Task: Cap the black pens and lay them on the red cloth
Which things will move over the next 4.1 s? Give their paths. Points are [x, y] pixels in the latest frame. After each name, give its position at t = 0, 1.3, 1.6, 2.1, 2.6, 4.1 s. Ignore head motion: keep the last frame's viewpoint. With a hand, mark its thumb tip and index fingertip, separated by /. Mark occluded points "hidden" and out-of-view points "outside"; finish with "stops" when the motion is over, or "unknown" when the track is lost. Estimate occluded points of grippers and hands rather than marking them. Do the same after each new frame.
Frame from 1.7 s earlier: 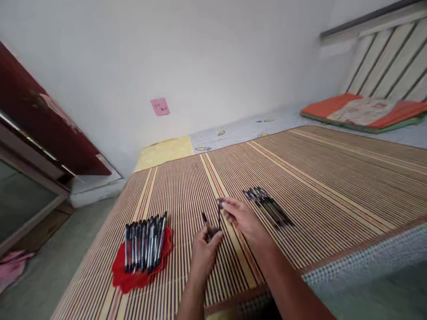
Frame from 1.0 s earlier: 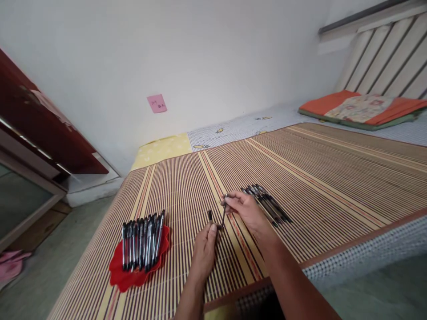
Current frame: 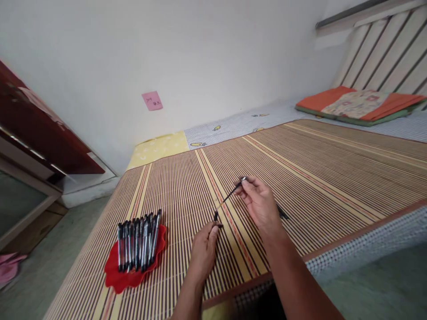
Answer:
black pen: [215, 221] [214, 223] [214, 224] [218, 220] [212, 230] [215, 228]
thin black pen refill: [230, 194] [231, 196] [230, 196] [224, 200] hidden hidden
left hand: [217, 226]/[224, 223] [217, 226]/[223, 225] [217, 227]/[222, 225] [217, 226]/[225, 225] [212, 225]/[215, 239] [219, 227]/[219, 231]
right hand: [241, 181]/[242, 180] [241, 182]/[239, 179] [237, 183]/[235, 180] [227, 192]/[224, 192] [214, 210]/[214, 208] [213, 206]/[214, 207]

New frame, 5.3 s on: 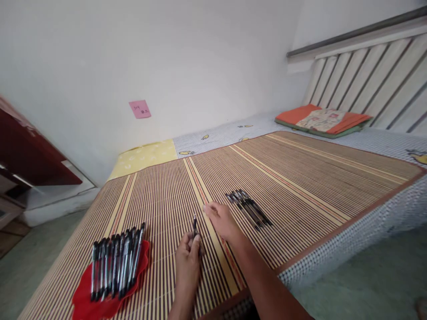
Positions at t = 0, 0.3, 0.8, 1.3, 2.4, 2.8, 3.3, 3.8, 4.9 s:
black pen: [195, 231] [190, 231] [189, 232] [187, 234] [197, 230] [196, 230] [203, 229] [204, 231] hidden
clear and black pen cap: [229, 198] [224, 208] [215, 225] [206, 243] [211, 205] [210, 205] [210, 212] [208, 220] hidden
left hand: [202, 234]/[201, 239] [195, 232]/[195, 236] [193, 232]/[194, 236] [187, 230]/[192, 237] [200, 234]/[202, 237] [199, 233]/[200, 235] [204, 236]/[206, 238] [205, 238]/[207, 239] unknown
right hand: [204, 207]/[203, 213] [223, 210]/[226, 203] [221, 205]/[224, 207] [203, 237]/[207, 232] [211, 204]/[209, 201] [212, 204]/[213, 204] [213, 207]/[210, 207] [212, 214]/[209, 215] [200, 226]/[200, 225]

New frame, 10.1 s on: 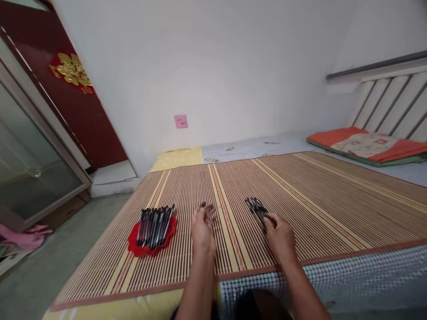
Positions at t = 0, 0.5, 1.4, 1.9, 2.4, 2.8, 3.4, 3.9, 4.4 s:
black pen: hidden [262, 217] [215, 220] [216, 222] [216, 222] [216, 223] [213, 220] [218, 219] [220, 220]
thin black pen refill: hidden hidden hidden hidden hidden [253, 213] [227, 196] [234, 191] [233, 191]
left hand: [204, 210]/[206, 206] [208, 217]/[208, 217] [218, 216]/[221, 221] [217, 217]/[221, 222] [217, 217]/[221, 223] [217, 217]/[221, 223] [215, 219]/[217, 220] [219, 220]/[222, 219] [222, 222]/[225, 220]
right hand: [264, 217]/[262, 215] [262, 222]/[263, 224] [246, 222]/[242, 221] [262, 221]/[263, 220] [262, 221]/[264, 220] [260, 222]/[259, 220] [224, 201]/[226, 202] [230, 194]/[232, 193] [230, 195]/[231, 194]

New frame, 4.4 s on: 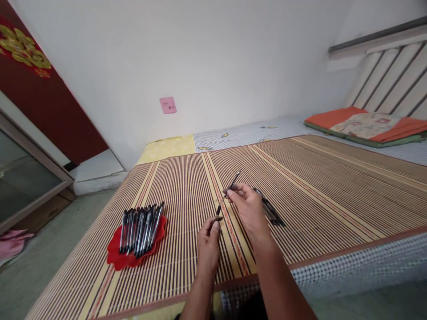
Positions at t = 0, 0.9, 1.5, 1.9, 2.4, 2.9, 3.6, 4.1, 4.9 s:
thin black pen refill: [232, 185] [232, 186] [222, 190] hidden hidden hidden hidden hidden hidden
left hand: [218, 221]/[222, 218] [221, 222]/[225, 219] [220, 222]/[224, 218] [220, 222]/[224, 219] [222, 222]/[225, 220] [222, 223]/[226, 221] [221, 221]/[226, 224] [224, 223]/[226, 223] [229, 228]/[220, 228]
right hand: [228, 191]/[229, 189] [229, 190]/[230, 188] [221, 200]/[219, 198] [228, 196]/[222, 191] [221, 202]/[217, 201] [222, 202]/[218, 200] [225, 198]/[221, 201] [221, 203]/[219, 199] [219, 205]/[222, 206]

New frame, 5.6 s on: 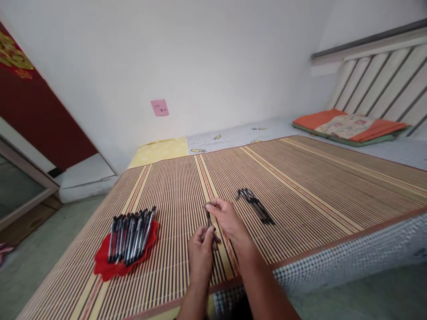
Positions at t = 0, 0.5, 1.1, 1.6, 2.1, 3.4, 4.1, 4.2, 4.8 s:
black pen: [209, 222] [202, 219] [202, 220] [209, 220] [211, 217] [105, 246] [113, 242] stops
clear and black pen cap: [238, 195] [233, 199] [227, 204] [221, 197] [213, 204] hidden hidden hidden hidden
left hand: [215, 226]/[215, 236] [200, 222]/[205, 226] [203, 223]/[204, 225] [210, 225]/[210, 225] unknown
right hand: [206, 206]/[207, 208] [226, 204]/[231, 199] [227, 209]/[225, 202] [224, 195]/[226, 192] [214, 202]/[214, 197] [208, 206]/[207, 206] [209, 207]/[208, 205] [208, 207]/[208, 206] [231, 189]/[209, 192]

